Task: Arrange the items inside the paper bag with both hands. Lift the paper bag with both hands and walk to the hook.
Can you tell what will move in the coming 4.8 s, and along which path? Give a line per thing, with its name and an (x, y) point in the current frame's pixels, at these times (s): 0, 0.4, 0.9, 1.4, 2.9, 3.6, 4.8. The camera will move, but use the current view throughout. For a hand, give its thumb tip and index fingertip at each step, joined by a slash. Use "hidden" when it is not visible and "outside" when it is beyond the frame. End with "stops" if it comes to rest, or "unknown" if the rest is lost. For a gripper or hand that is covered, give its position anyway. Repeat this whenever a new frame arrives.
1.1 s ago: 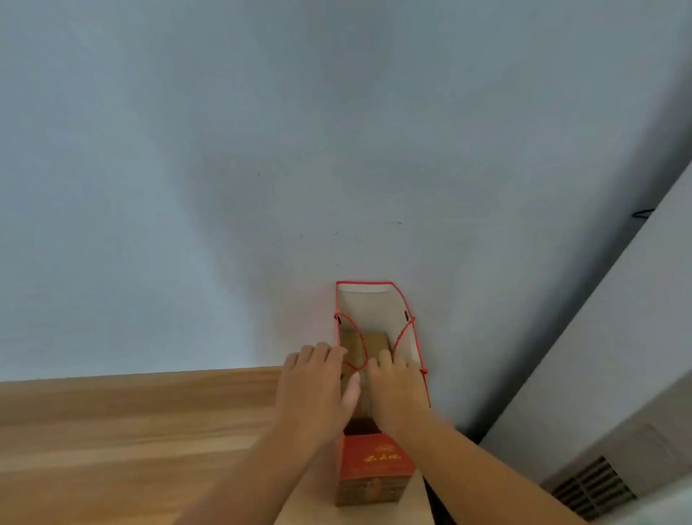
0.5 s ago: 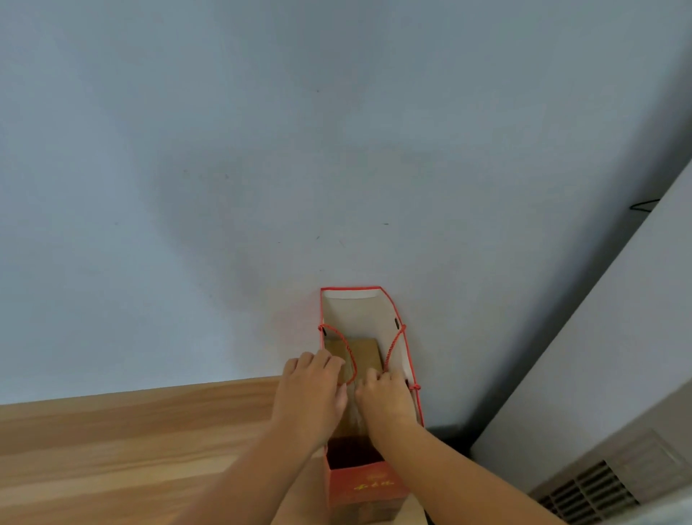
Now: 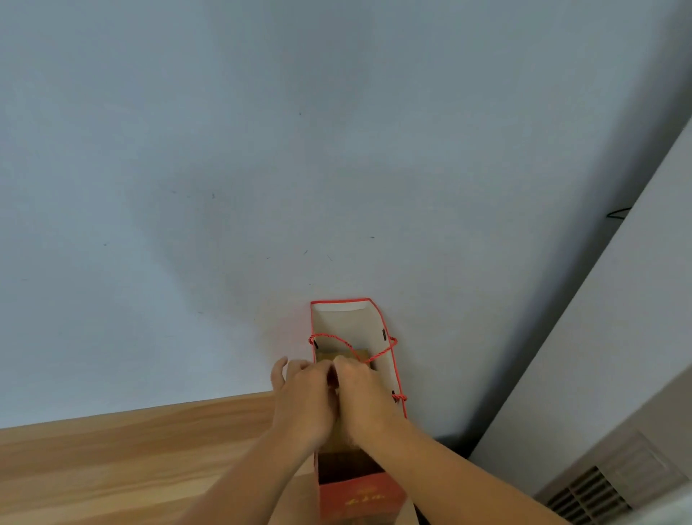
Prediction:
red paper gift bag: (357, 417) (359, 419) (358, 422) (315, 457) hidden hidden hidden
left hand: (324, 382)/(340, 373) (338, 366)/(343, 336) (350, 372)/(363, 350) (298, 337)/(309, 326) outside unknown
right hand: (335, 384)/(329, 374) (342, 360)/(331, 353) (367, 357)/(361, 355) (343, 333)/(320, 321) outside unknown

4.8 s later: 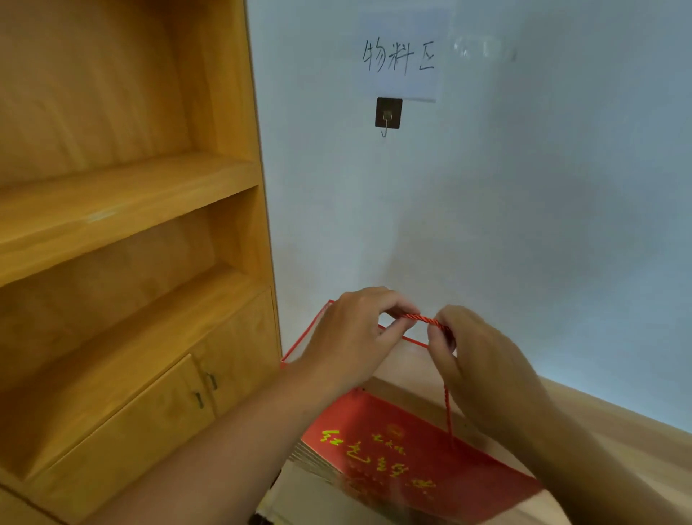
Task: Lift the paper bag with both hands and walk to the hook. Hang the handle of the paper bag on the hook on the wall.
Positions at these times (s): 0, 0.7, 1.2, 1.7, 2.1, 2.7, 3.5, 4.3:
red paper gift bag: (400, 433) (391, 388) (381, 326) (355, 250) (353, 224) (366, 191) (365, 181) (363, 184)
left hand: (411, 317)/(417, 312) (389, 288)/(394, 285) (380, 251)/(384, 249) (366, 206)/(369, 202) (367, 186)/(369, 182) (372, 164)/(374, 159) (374, 128)/(372, 125) (378, 146)/(375, 152)
right hand: (432, 328)/(442, 348) (403, 297)/(410, 309) (393, 252)/(397, 261) (376, 198)/(379, 206) (376, 179)/(379, 186) (384, 156)/(381, 157) (387, 125)/(385, 125) (380, 138)/(382, 135)

